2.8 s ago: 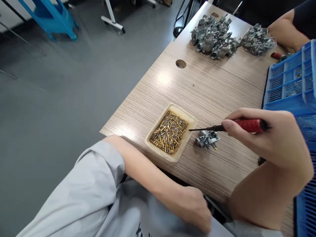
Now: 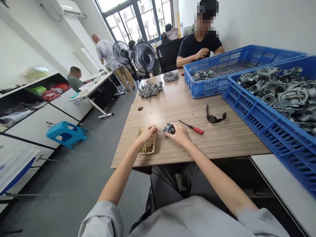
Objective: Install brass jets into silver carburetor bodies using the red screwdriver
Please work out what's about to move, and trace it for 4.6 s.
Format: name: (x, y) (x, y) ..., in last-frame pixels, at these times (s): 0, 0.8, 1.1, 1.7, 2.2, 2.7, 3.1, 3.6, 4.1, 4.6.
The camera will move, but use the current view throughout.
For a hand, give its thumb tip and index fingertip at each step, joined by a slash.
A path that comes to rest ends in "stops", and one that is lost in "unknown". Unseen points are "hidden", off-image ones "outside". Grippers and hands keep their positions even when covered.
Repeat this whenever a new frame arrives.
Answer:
silver carburetor body: (169, 129) (176, 122) stops
small brass jet: hidden (166, 122) (175, 125) hidden hidden hidden hidden hidden hidden hidden
left hand: (158, 129)/(158, 132) (166, 124)/(165, 124) (175, 126)/(175, 126) (174, 126)/(176, 126) (176, 126)/(177, 127) (175, 126)/(175, 126) stops
right hand: (165, 133)/(168, 125) (180, 118)/(174, 123) (182, 120)/(176, 122) (179, 121)/(177, 122) stops

